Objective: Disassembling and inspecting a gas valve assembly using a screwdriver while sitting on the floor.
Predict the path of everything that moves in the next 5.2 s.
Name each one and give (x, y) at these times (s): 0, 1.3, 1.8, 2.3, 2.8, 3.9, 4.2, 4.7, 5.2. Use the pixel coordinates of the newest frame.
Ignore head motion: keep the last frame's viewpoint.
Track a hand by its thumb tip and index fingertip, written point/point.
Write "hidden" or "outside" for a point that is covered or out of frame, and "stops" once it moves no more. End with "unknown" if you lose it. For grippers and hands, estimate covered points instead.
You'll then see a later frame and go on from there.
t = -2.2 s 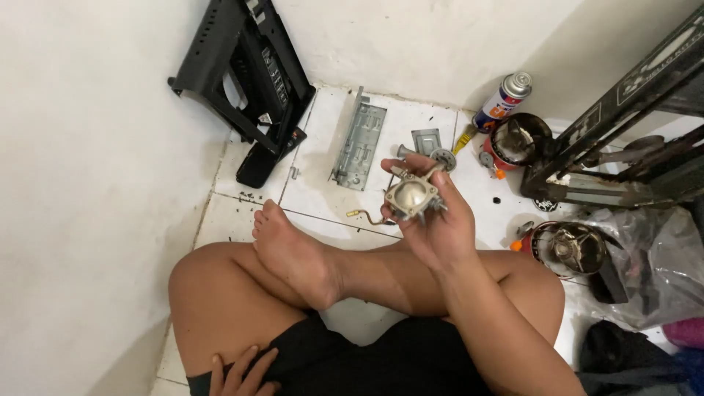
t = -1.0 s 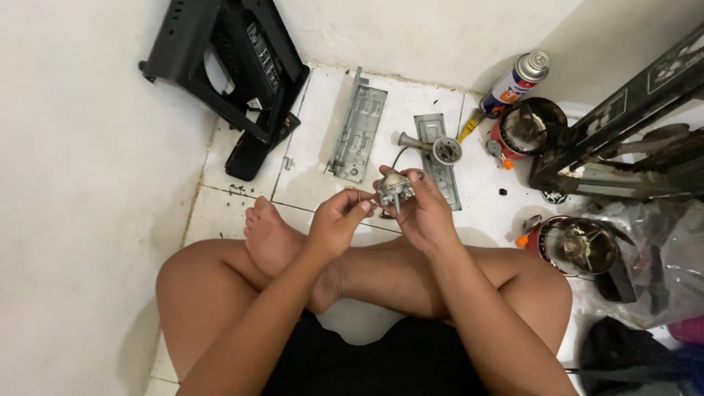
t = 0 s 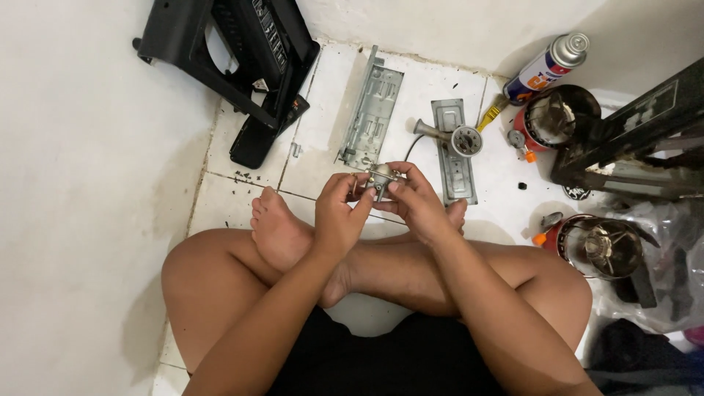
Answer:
silver gas valve assembly with copper tube: (377, 181) (369, 178) (364, 184) (365, 186) (370, 186) (381, 182) (377, 196) (364, 185) (361, 193)
left hand: (372, 191)/(367, 181) (358, 184)/(353, 172) (350, 181)/(348, 152) (372, 204)/(352, 157) (374, 204)/(369, 165) (367, 194)/(368, 190) (376, 189)/(373, 173) (361, 183)/(360, 167) (355, 175)/(358, 171)
right hand: (391, 183)/(387, 165) (400, 182)/(397, 170) (392, 186)/(392, 183) (384, 199)/(382, 186) (385, 201)/(380, 187) (399, 177)/(393, 168) (392, 185)/(391, 173) (415, 188)/(423, 179) (423, 204)/(426, 206)

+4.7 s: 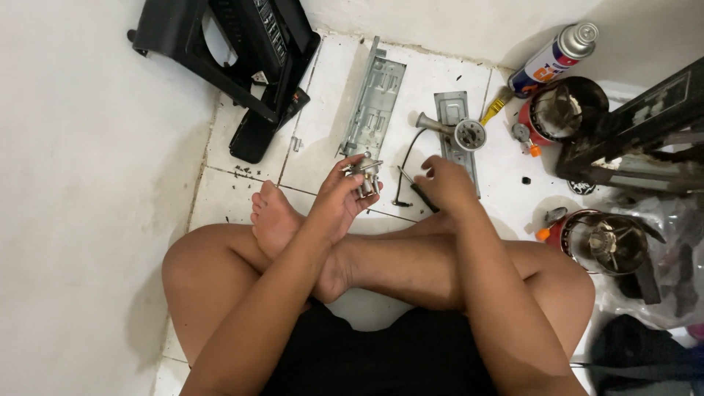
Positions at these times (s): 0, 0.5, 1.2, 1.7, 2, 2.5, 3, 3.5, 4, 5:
black-handled screwdriver: (419, 191) (415, 186) (399, 204) (397, 206) (397, 205) (397, 207) (394, 208) (394, 211) stops
left hand: (362, 174)/(362, 157) (357, 166)/(360, 161) (350, 164)/(353, 149) (352, 166)/(353, 151) (353, 168)/(351, 152) (362, 173)/(358, 149) (365, 175)/(360, 149) (366, 175)/(361, 150) (367, 174)/(361, 151) (371, 178)/(367, 157)
right hand: (418, 180)/(427, 170) (426, 195)/(429, 197) (402, 214)/(398, 200) (404, 214)/(400, 205) (403, 213)/(399, 204) (413, 205)/(397, 207) (398, 215)/(395, 209) (394, 219)/(400, 205) (391, 218)/(397, 203) (390, 226)/(397, 196)

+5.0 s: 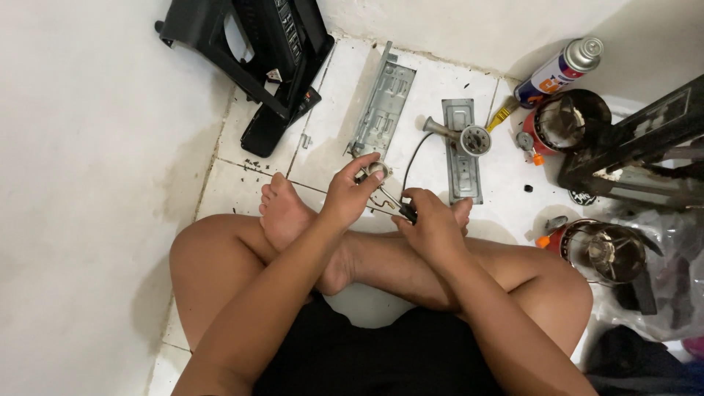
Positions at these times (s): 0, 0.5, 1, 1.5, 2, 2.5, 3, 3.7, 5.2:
silver gas valve assembly with copper tube: (374, 174) (374, 174) (377, 175) (382, 176) (381, 176) (384, 179) (399, 187) (395, 182) (366, 169)
black-handled screwdriver: (405, 210) (405, 210) (404, 212) (404, 209) (405, 212) (419, 208) (424, 205) (425, 201) (406, 201)
left hand: (381, 174)/(378, 154) (382, 176)/(379, 157) (386, 175)/(384, 156) (390, 177)/(387, 160) (389, 177)/(387, 159) (379, 169)/(382, 159) (393, 188)/(400, 169) (391, 182)/(395, 163) (368, 163)/(366, 148)
right hand: (397, 221)/(405, 193) (402, 216)/(400, 200) (400, 218)/(396, 200) (400, 219)/(396, 193) (398, 220)/(397, 198) (402, 206)/(404, 195) (397, 203)/(406, 197) (403, 195)/(406, 203) (407, 212)/(409, 197)

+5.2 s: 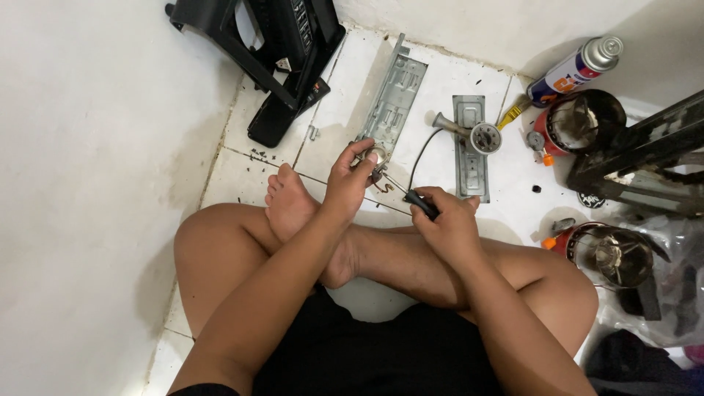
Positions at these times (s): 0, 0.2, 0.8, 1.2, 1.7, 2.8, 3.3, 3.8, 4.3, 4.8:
black-handled screwdriver: (412, 197) (412, 197) (412, 195) (411, 195) (411, 198) (411, 195) (410, 196) (409, 188) (420, 181) (413, 186)
left hand: (375, 157)/(373, 141) (376, 156)/(374, 140) (380, 160)/(376, 140) (380, 162)/(376, 140) (382, 164)/(377, 139) (383, 163)/(377, 141) (385, 163)/(379, 139) (378, 160)/(369, 141) (372, 153)/(369, 150) (364, 140)/(367, 153)
right hand: (413, 207)/(416, 193) (412, 210)/(415, 193) (412, 208)/(422, 190) (421, 197)/(423, 189) (409, 209)/(419, 195) (412, 203)/(417, 188) (417, 203)/(416, 198) (413, 190)/(412, 184) (424, 195)/(423, 179) (417, 200)/(416, 177)

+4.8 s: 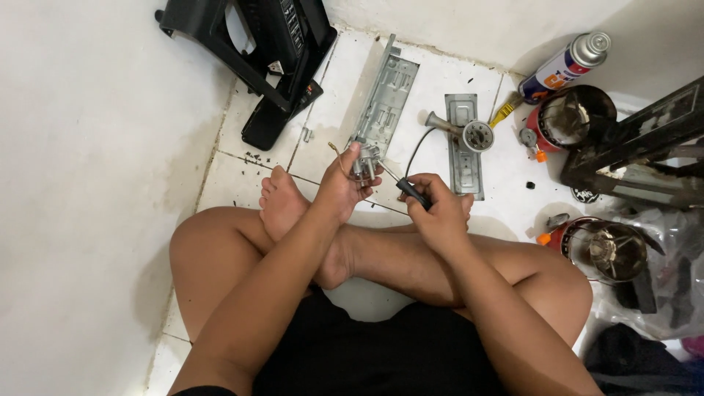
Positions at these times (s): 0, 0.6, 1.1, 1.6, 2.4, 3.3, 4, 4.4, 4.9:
silver gas valve assembly with copper tube: (366, 166) (388, 175) (393, 184) (390, 186) (400, 188) (365, 161) (366, 168) (363, 171) (361, 173)
black-handled screwdriver: (405, 186) (413, 184) (426, 179) (427, 177) (427, 175) (409, 176) (424, 177) (416, 188) (409, 186)
left hand: (355, 141)/(359, 154) (381, 159)/(377, 162) (389, 175)/(386, 165) (401, 209)/(395, 170) (401, 199)/(404, 176) (347, 148)/(366, 149) (356, 152)/(365, 147) (355, 156)/(363, 150) (359, 158)/(363, 154)
right hand: (409, 199)/(407, 177) (398, 199)/(409, 185) (412, 194)/(416, 188) (417, 184)/(419, 189) (417, 182)/(415, 186) (414, 195)/(423, 181) (433, 189)/(444, 182) (429, 197)/(435, 192) (419, 194)/(439, 183)

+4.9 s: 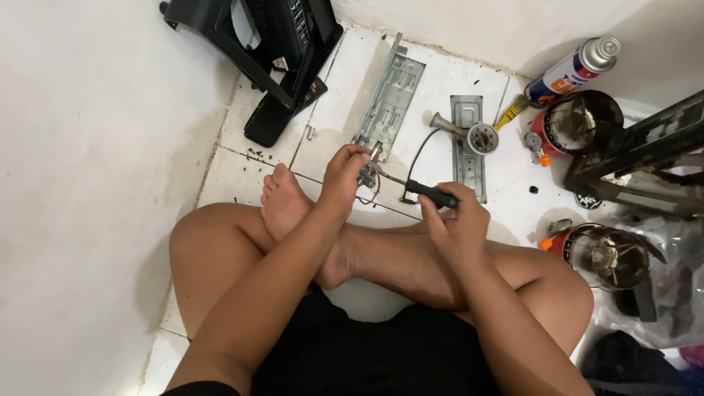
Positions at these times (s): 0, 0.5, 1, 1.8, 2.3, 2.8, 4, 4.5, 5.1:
black-handled screwdriver: (416, 187) (409, 192) (429, 175) (428, 186) (417, 181) (422, 178) stops
left hand: (366, 158)/(370, 154) (368, 150)/(365, 153) (360, 147)/(369, 157) (354, 133)/(365, 155) (357, 133)/(362, 155) (360, 141)/(372, 152) (366, 154)/(369, 152) (364, 149)/(363, 151) (360, 149)/(368, 150)
right hand: (425, 196)/(446, 185) (415, 202)/(426, 189) (448, 182)/(458, 172) (443, 194)/(448, 191) (425, 193)/(436, 182) (438, 187)/(446, 173) (446, 183)/(453, 168) (437, 182)/(443, 170) (443, 177)/(446, 165)

